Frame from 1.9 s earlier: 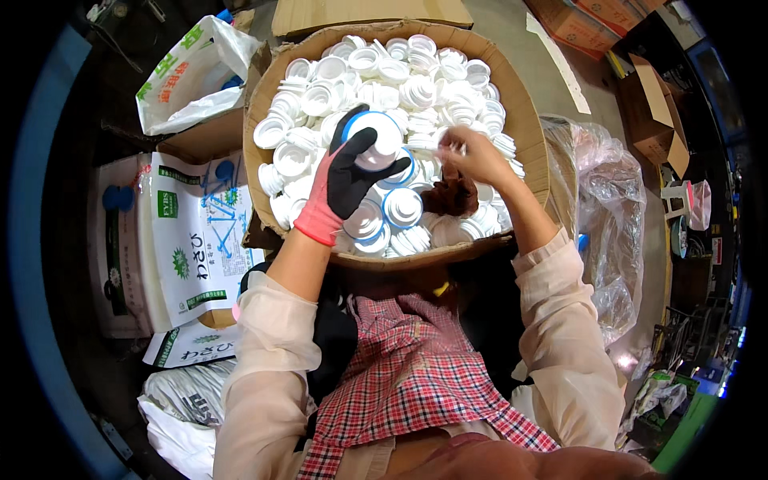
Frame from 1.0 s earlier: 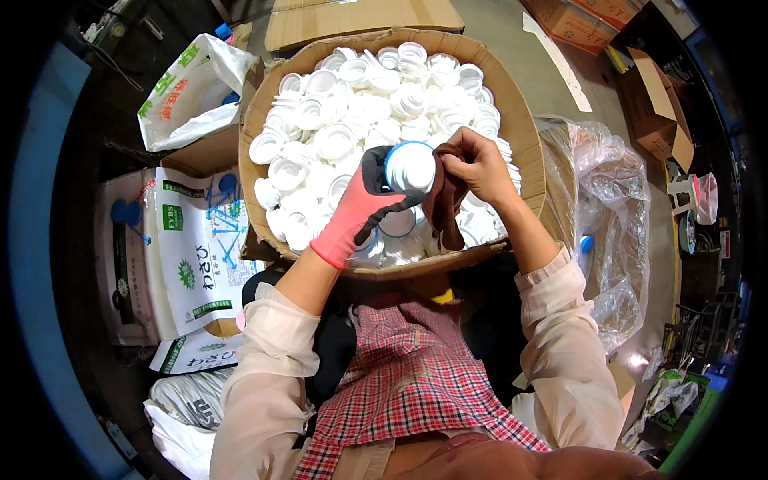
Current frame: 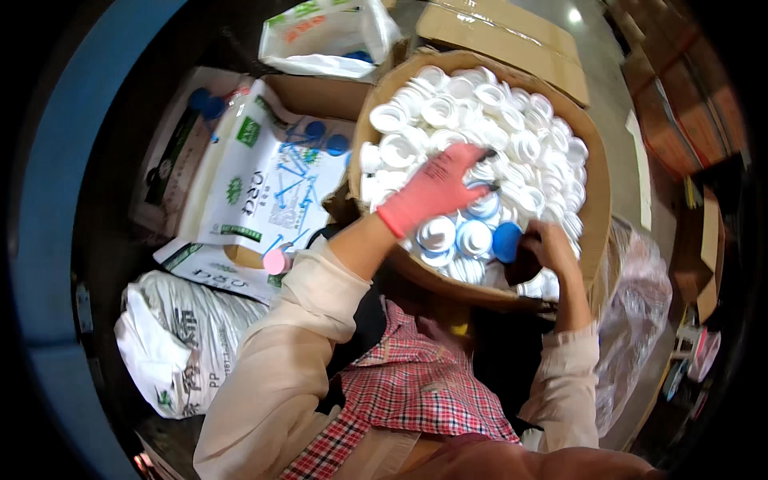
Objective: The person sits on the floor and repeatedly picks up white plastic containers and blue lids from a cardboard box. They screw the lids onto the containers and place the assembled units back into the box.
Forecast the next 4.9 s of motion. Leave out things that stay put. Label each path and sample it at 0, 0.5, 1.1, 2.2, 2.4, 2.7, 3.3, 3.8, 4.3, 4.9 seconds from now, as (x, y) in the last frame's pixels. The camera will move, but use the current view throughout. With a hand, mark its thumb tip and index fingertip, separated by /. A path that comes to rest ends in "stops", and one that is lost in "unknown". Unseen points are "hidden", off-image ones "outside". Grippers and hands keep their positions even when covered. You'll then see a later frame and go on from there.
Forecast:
brown cloth: (523, 262) (510, 267) (515, 274) (512, 275) (510, 278) hidden hidden hidden (510, 240) (570, 273)
blue lid: (214, 108) (214, 108) (214, 108) (214, 108) (214, 108) (209, 103) (201, 95) (196, 100) (372, 122) (527, 196)
blue lid: (199, 98) (199, 98) (199, 98) (199, 98) (199, 98) (198, 98) (195, 97) (190, 103) (372, 141) (407, 169)
blue lid: (314, 131) (314, 131) (314, 131) (443, 159) (439, 153) stops
blue lid: (337, 145) (337, 145) (334, 143) (396, 163) (418, 171) stops
left hand: (477, 190)/(478, 151) (336, 164)/(329, 144) (349, 158)/(342, 138) (410, 158)/(429, 96) (292, 85)/(279, 72) (223, 119)/(210, 91) (201, 112)/(200, 101) (200, 105)/(191, 98) (350, 133)/(357, 110) (511, 172)/(529, 165)
right hand: (527, 243)/(530, 237) (514, 278)/(517, 277) (520, 283)/(526, 287) (519, 283)/(520, 285) (525, 288)/(526, 290) (529, 283)/(531, 284) (522, 284)/(527, 282) (524, 283)/(527, 284) (512, 275)/(516, 274) (515, 228)/(518, 219)

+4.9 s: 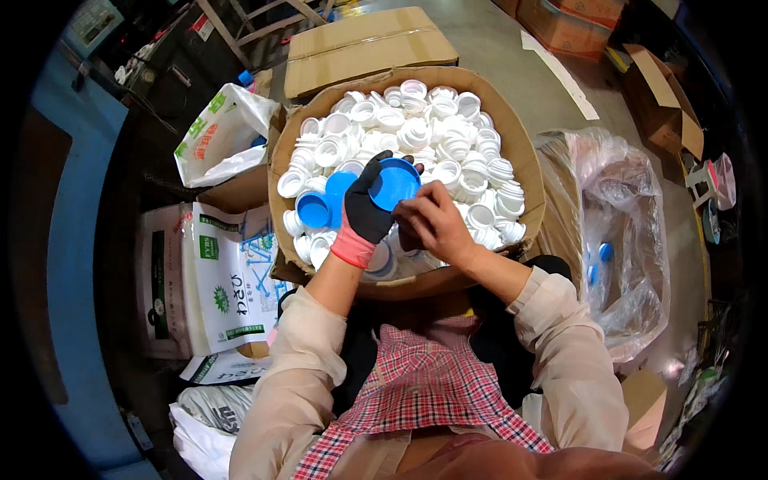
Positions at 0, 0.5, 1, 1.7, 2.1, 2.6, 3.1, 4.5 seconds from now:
brown cloth: (412, 230) (433, 227) (400, 236) stops
blue lid: (392, 184) (409, 195) (363, 187) (341, 186) (374, 206) (373, 188) (368, 187) (390, 205)
blue lid: (314, 210) (314, 210) (314, 210) (314, 210) (314, 210) (314, 210) (314, 210) (320, 227)
white plastic container: hidden hidden hidden (416, 213) (417, 243) (410, 187) (399, 192) (421, 187)
left hand: (377, 172)/(396, 154) (404, 195)/(430, 208) (338, 169)/(380, 160) (331, 186)/(348, 152) (356, 173)/(396, 177) (404, 209)/(388, 170) (395, 203)/(380, 167) (309, 220)/(304, 202)
right hand: (412, 213)/(408, 204) (424, 208)/(427, 201) (462, 172)/(471, 171) (421, 228)/(403, 191) (431, 258)/(402, 234) (413, 215)/(406, 167) (399, 219)/(394, 174) (443, 213)/(446, 198)

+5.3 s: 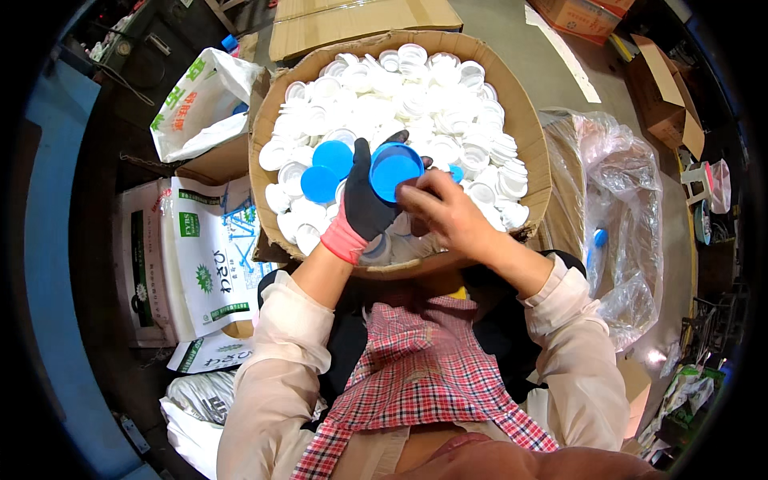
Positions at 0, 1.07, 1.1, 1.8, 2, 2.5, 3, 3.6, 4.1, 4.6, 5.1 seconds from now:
brown cloth: (420, 214) (407, 212) (408, 211) (408, 214) (385, 216) (387, 225) (410, 206) (410, 245) (394, 218) (419, 207) (427, 201)
blue lid: (396, 173) (335, 159) (333, 160) (330, 162) (330, 162) (345, 152) (409, 172) (403, 179) (340, 159) (304, 151) (304, 151)
blue lid: (332, 158) (332, 158) (329, 177) (383, 202) (358, 192) (347, 173) (341, 163) (341, 163) (345, 163) (349, 162) (383, 169)
left hand: (357, 143)/(412, 140) (342, 168)/(313, 165) (334, 163)/(315, 159) (398, 199)/(387, 173) (363, 184)/(360, 164) (357, 167)/(337, 140) (379, 168)/(400, 174) (435, 207)/(383, 137) (368, 188)/(311, 132) (344, 171)/(359, 155) (377, 160)/(374, 150)
right hand: (422, 212)/(405, 192) (422, 184)/(412, 170) (421, 185)/(409, 170) (413, 178)/(408, 159) (384, 220)/(386, 202) (401, 209)/(394, 194) (399, 200)/(384, 188) (397, 210)/(391, 187) (409, 193)/(401, 181) (427, 181)/(422, 171) (425, 176)/(418, 160)

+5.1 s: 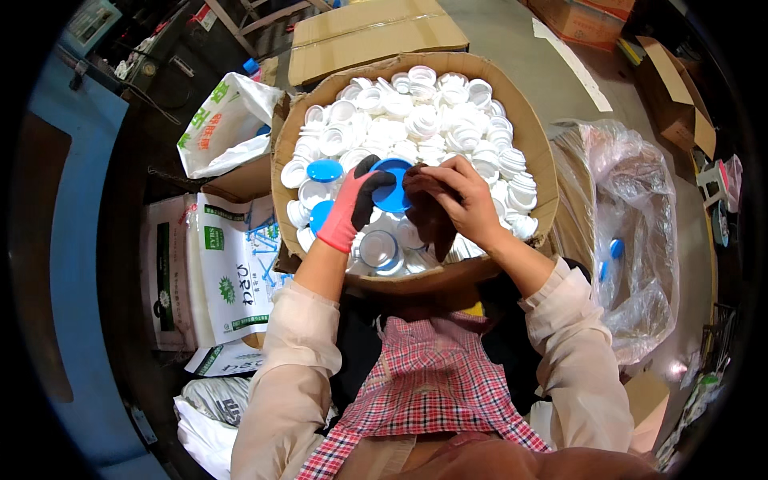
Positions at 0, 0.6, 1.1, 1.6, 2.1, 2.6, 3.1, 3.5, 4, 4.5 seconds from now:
brown cloth: (430, 212) (409, 231) (436, 241) stops
blue lid: (392, 185) (408, 191) (384, 185) (359, 189) (374, 196) (366, 173) (382, 190) (384, 191) (389, 182) (428, 174)
white plastic container: hidden hidden hidden (521, 197) (421, 219) (428, 197) (413, 188) (406, 191) (405, 189) (428, 176)
left hand: (389, 177)/(387, 167) (380, 173)/(418, 187) (335, 158)/(388, 151) (310, 166)/(374, 145) (333, 162)/(388, 168) (327, 156)/(372, 136) (344, 162)/(394, 146) (380, 178)/(398, 154) (401, 203)/(398, 154) (365, 169)/(354, 146)
right hand: (432, 191)/(425, 176) (403, 209)/(393, 196) (499, 183)/(502, 167) (514, 181)/(523, 166) (437, 237)/(408, 216) (439, 211)/(419, 169) (411, 218)/(410, 164) (402, 219)/(397, 173) (406, 225)/(410, 157) (423, 187)/(433, 162)

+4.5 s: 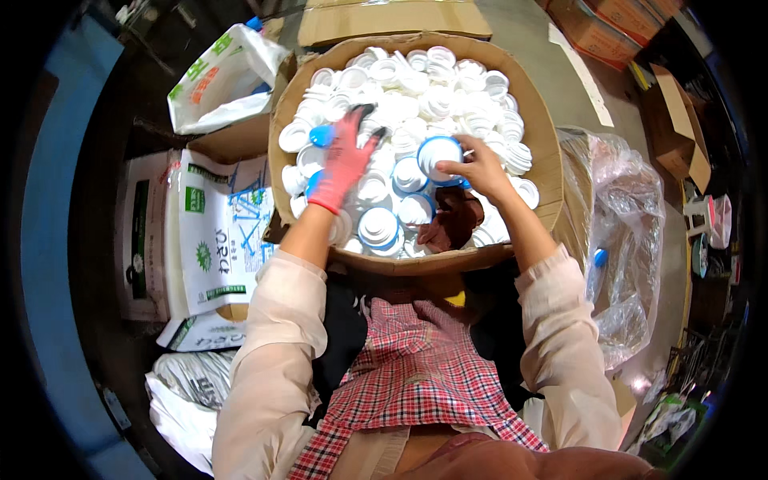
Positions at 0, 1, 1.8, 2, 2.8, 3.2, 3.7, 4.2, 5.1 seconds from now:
blue lid: (322, 136) (430, 161) (416, 163) (414, 163) (447, 157) (447, 153) (410, 142) stops
blue lid: (442, 157) hidden hidden hidden hidden (414, 183) stops
blue lid: (316, 185) (316, 185) (316, 185) (316, 185) (316, 185) (330, 190) (339, 187) (348, 146) (380, 168)
white plastic container: (439, 160) hidden hidden hidden hidden (416, 179) stops
white plastic container: hidden (475, 174) (431, 162) (430, 162) (448, 169) (443, 156) (407, 146) stops
white plastic container: hidden hidden hidden hidden hidden hidden hidden (508, 158) (420, 195)
left hand: (378, 143)/(368, 117) (411, 148)/(438, 129) (441, 188)/(429, 134) (440, 191)/(430, 133) (438, 182)/(433, 153) (332, 183)/(320, 157) (341, 203)/(333, 175) (319, 126)/(359, 113) (343, 124)/(392, 158)
right hand: (437, 170)/(448, 146) (478, 179)/(486, 167) (435, 189)/(444, 144) (433, 192)/(443, 145) (446, 196)/(452, 153) (441, 159)/(456, 142) (425, 142)/(436, 123) (516, 164)/(513, 145) (441, 216)/(411, 197)

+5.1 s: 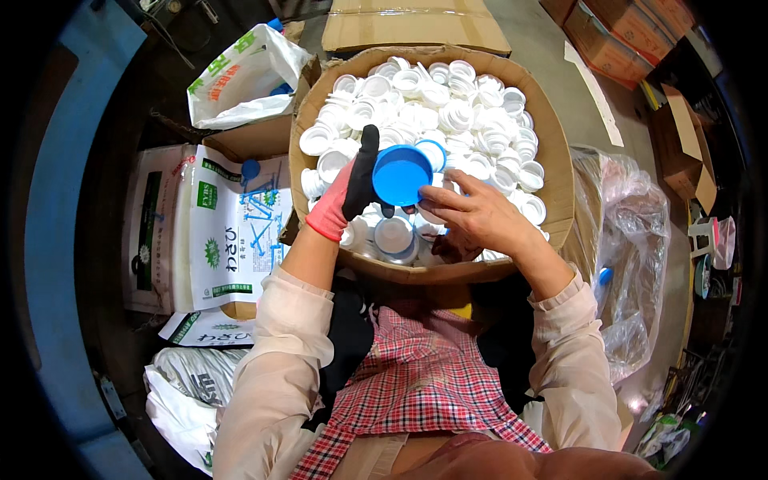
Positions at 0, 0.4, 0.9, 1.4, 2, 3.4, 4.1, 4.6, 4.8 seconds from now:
blue lid: (402, 175) (395, 156) (419, 172) (418, 166) (443, 165) (451, 156) (451, 156) (451, 156) hidden
blue lid: hidden (344, 197) (344, 197) (344, 197) (344, 197) (326, 189) (404, 179) (391, 142) (393, 142)
white plastic container: (437, 204) (424, 213) (439, 174) (433, 176) (443, 177) (450, 159) (450, 159) (450, 159) hidden
white plastic container: hidden hidden hidden hidden hidden (507, 142) (474, 148) (481, 159) (475, 161)
left hand: (368, 129)/(412, 167) (361, 132)/(402, 114) (408, 152)/(433, 133) (435, 193)/(425, 141) (433, 186)/(428, 157) (351, 206)/(347, 176) (400, 193)/(400, 163) (382, 142)/(391, 119) (351, 123)/(392, 103)
right hand: (456, 226)/(429, 205) (433, 241)/(421, 193) (439, 205)/(445, 152) (432, 209)/(437, 155) (450, 191)/(455, 158) (498, 161)/(520, 125) (470, 174)/(486, 128) (479, 184)/(481, 138) (476, 188)/(479, 137)

